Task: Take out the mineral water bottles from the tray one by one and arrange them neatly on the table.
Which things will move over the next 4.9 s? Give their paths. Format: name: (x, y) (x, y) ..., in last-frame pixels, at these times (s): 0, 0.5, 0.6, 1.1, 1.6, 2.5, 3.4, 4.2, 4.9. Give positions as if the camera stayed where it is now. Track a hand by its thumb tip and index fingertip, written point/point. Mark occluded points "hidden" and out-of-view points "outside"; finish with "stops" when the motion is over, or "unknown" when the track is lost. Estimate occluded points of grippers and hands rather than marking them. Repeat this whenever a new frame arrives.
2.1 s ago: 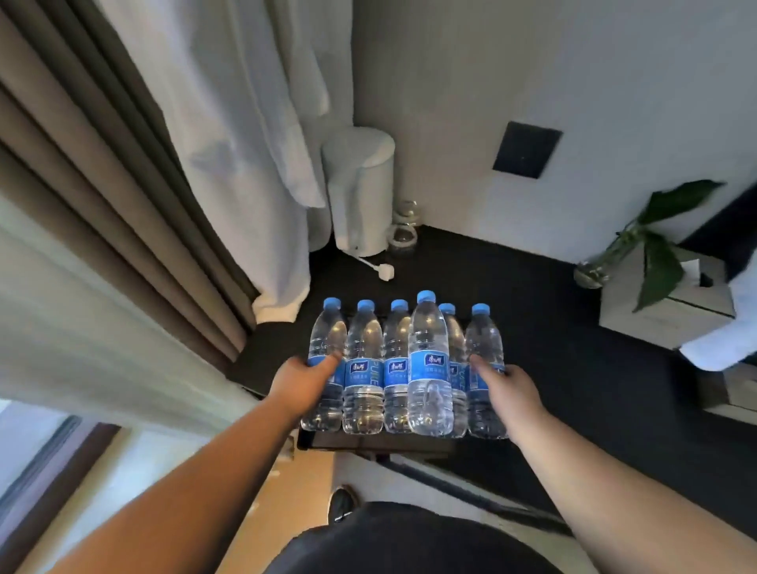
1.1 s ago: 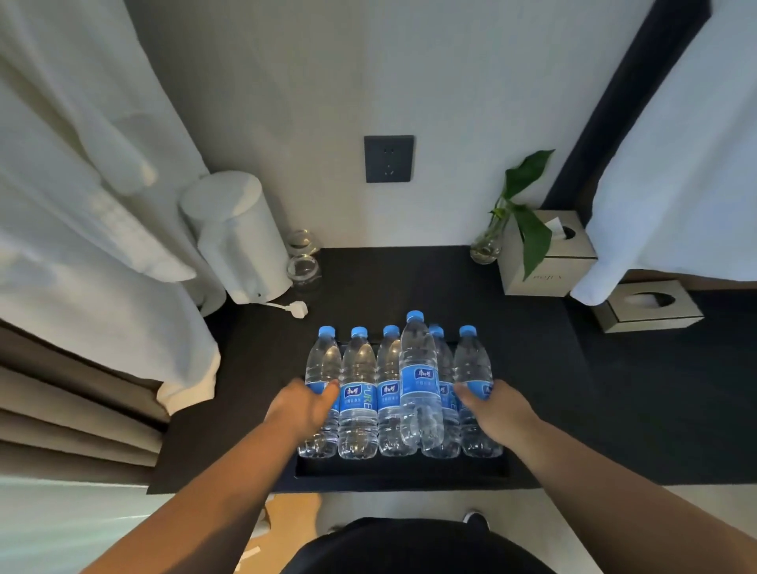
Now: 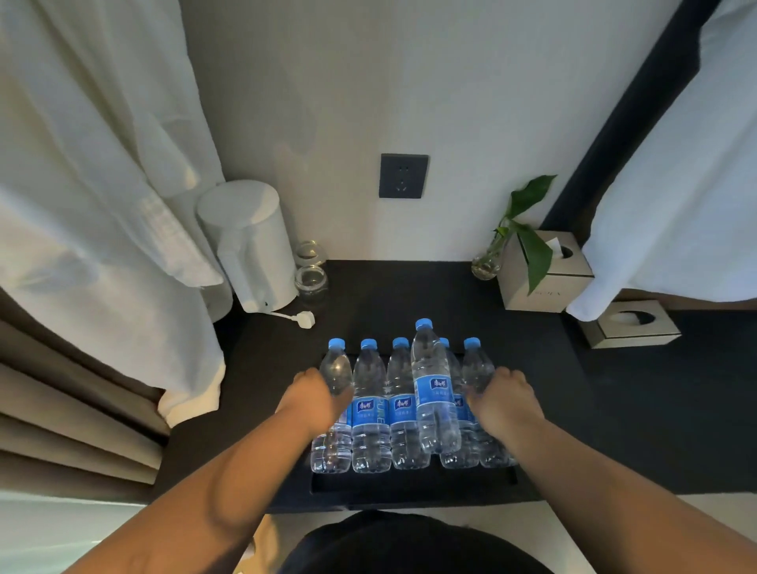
water bottle with blue label: (335, 406) (335, 410) (334, 410) (332, 411) (337, 382) (348, 255) (348, 245) (347, 235) (347, 235)
water bottle with blue label: (369, 408) (369, 408) (369, 408) (369, 408) (369, 408) (369, 408) (369, 408) (360, 412) (362, 393)
water bottle with blue label: (402, 406) (402, 406) (402, 406) (402, 406) (402, 406) (402, 406) (402, 406) (398, 407) (406, 384)
water bottle with blue label: (433, 388) (430, 383) (430, 382) (431, 396) (420, 381) (380, 251) stops
left hand: (351, 386)/(321, 385) (354, 367)/(327, 364) (354, 361)/(325, 363) (354, 360)/(334, 362) (346, 321)/(338, 343) (357, 221)/(351, 223) (361, 230)/(354, 224) (369, 354)/(351, 371) (367, 324)/(346, 341)
right hand: (470, 385)/(494, 380) (420, 365)/(437, 363) (413, 361)/(441, 356) (404, 337)/(428, 354) (387, 313)/(406, 323) (375, 220)/(386, 220) (375, 232)/(385, 225) (384, 348)/(405, 356) (389, 322)/(405, 334)

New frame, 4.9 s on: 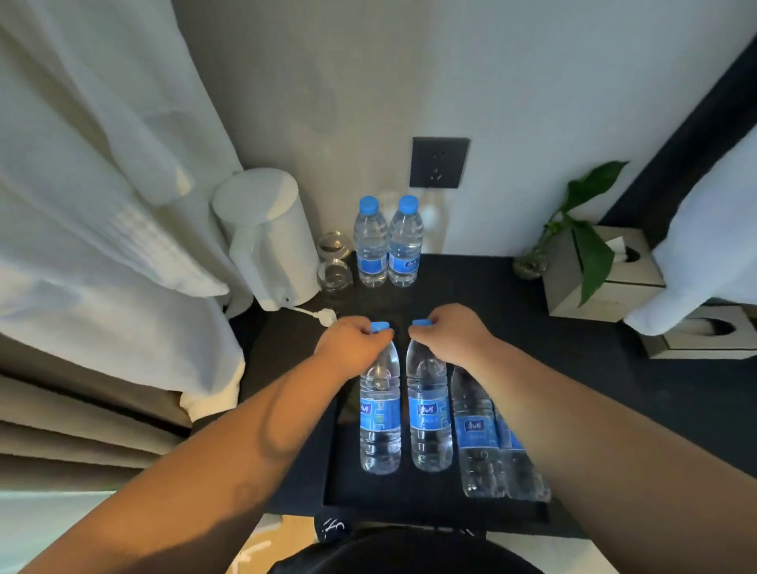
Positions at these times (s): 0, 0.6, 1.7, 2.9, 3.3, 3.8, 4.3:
water bottle with blue label: (380, 405) (386, 315) (369, 270) (373, 276) stops
water bottle with blue label: (428, 402) (440, 304) (438, 244) stops
water bottle with blue label: (475, 431) (475, 431) (475, 431) (466, 429) (458, 427) (458, 424) (446, 426)
water bottle with blue label: (518, 447) (518, 447) (518, 447) (523, 429) (508, 431) (510, 432) (494, 423)
left hand: (389, 330)/(366, 349) (391, 264)/(379, 267) (377, 243)/(364, 234) (484, 366)/(466, 379) (473, 357)/(448, 363) (450, 354)/(430, 374) (458, 351)/(439, 362)
right hand: (413, 331)/(431, 345) (445, 254)/(456, 260) (443, 225)/(455, 216) (491, 359)/(512, 370) (473, 361)/(496, 361) (469, 357)/(491, 365) (469, 345)/(485, 360)

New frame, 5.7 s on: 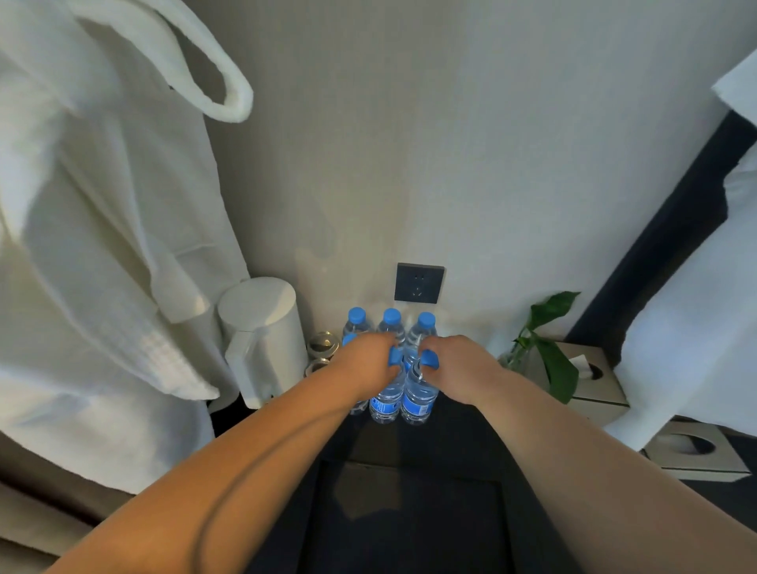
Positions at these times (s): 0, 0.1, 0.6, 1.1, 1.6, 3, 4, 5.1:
left hand: (392, 364)/(388, 358) (391, 362)/(387, 359) (361, 306)/(359, 292) (360, 313)/(354, 313) (367, 305)/(365, 296) (369, 301)/(357, 303) (363, 305)/(361, 301) (359, 307)/(358, 302)
right hand: (425, 363)/(428, 361) (425, 360)/(425, 354) (398, 318)/(404, 307) (390, 317)/(393, 310) (402, 312)/(395, 304) (405, 314)/(398, 306) (404, 316)/(394, 303) (401, 309)/(396, 296)

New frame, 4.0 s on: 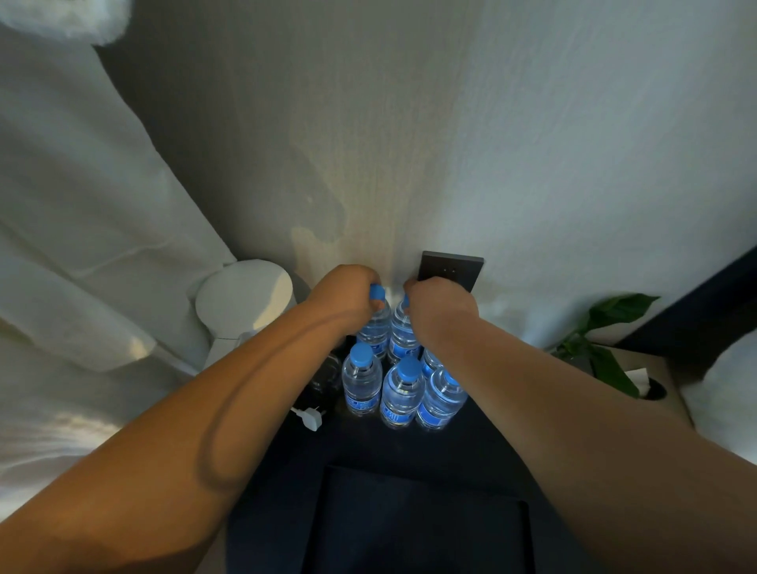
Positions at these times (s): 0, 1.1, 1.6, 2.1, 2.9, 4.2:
water bottle with blue label: (376, 322) (378, 322) (376, 324) (376, 325) (380, 325) (377, 293)
water bottle with blue label: (429, 360) (429, 360) (429, 360) (429, 360) (429, 360) (452, 339)
water bottle with blue label: (403, 330) (406, 328) (404, 331) (405, 331) (409, 332) (416, 319)
left hand: (376, 300)/(374, 293) (372, 300)/(371, 292) (373, 298)/(378, 287) (365, 306)/(382, 288) (368, 302)/(387, 293) (410, 321)/(418, 283)
right hand: (426, 313)/(415, 295) (423, 305)/(418, 287) (414, 306)/(413, 287) (410, 307)/(414, 286) (420, 309)/(415, 285) (460, 323)/(460, 314)

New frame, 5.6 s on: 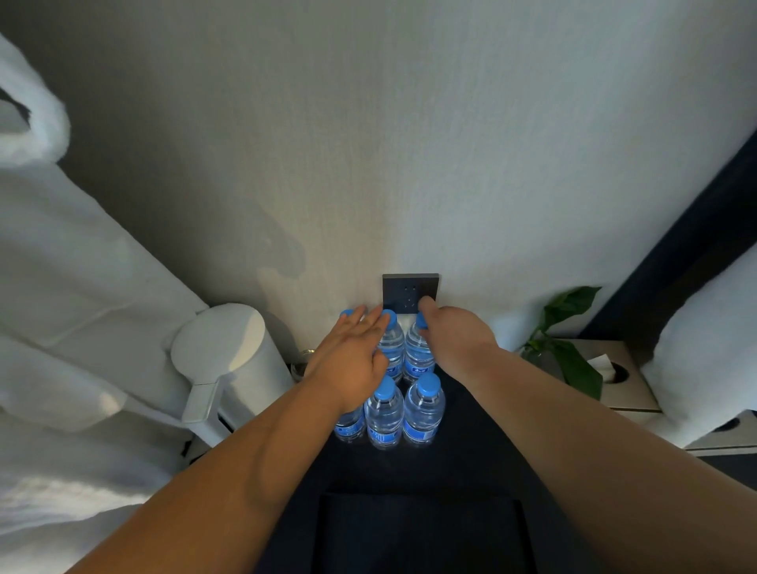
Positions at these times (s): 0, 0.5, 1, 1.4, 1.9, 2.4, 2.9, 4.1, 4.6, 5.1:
water bottle with blue label: (349, 423) (349, 423) (349, 423) (349, 423) (350, 402) (350, 406) (349, 407) (347, 414) (348, 403) (347, 391)
water bottle with blue label: (383, 414) (383, 414) (383, 414) (383, 414) (383, 414) (383, 414) (382, 414) (380, 414) (383, 400) (382, 387)
left hand: (377, 343)/(383, 303) (377, 344)/(383, 304) (379, 342)/(380, 304) (365, 363)/(361, 340) (352, 387)/(339, 377) (349, 396)/(347, 382) (348, 391)/(345, 376) (349, 391)/(344, 369) (349, 378)/(345, 357) (352, 363)/(344, 343)
right hand: (434, 332)/(427, 307) (436, 333)/(425, 307) (391, 351)/(392, 311) (387, 359)/(391, 318) (369, 369)/(389, 318) (368, 372)/(388, 317) (369, 403)/(384, 382) (374, 388)/(392, 374) (383, 369)/(388, 352) (380, 356)/(386, 338)

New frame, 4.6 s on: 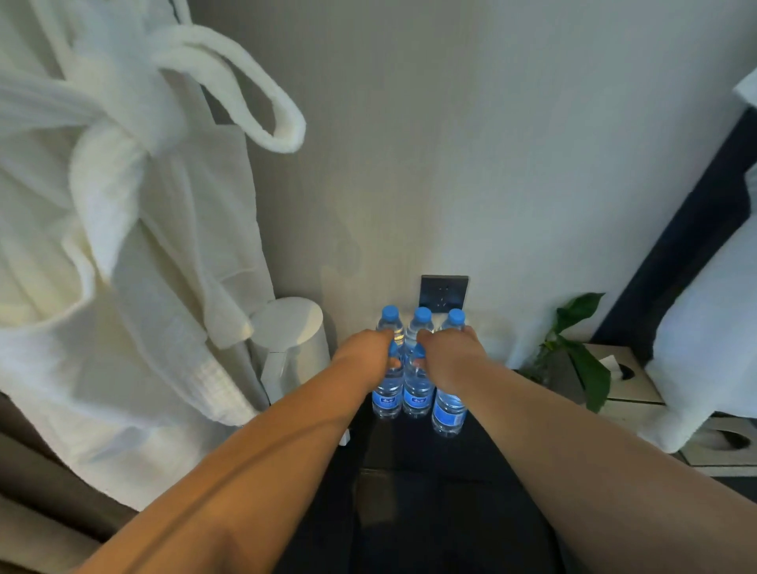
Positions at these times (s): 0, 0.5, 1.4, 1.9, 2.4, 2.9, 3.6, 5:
water bottle with blue label: (388, 385) (388, 372) (394, 403) (394, 403) hidden hidden hidden hidden
water bottle with blue label: (448, 408) (448, 408) (451, 399) (451, 384) (448, 385) (451, 381) stops
left hand: (391, 359)/(387, 343) (393, 348)/(386, 333) (388, 374)/(426, 323) (407, 384)/(425, 325) (420, 384)/(426, 324) (419, 386)/(425, 325) (421, 384)/(425, 325) (415, 372)/(423, 324)
right hand: (420, 353)/(424, 340) (417, 345)/(421, 332) (445, 366)/(455, 356) (459, 352)/(461, 344) (457, 354)/(459, 333) (466, 356)/(462, 329) (456, 347)/(463, 327) (448, 347)/(456, 329)

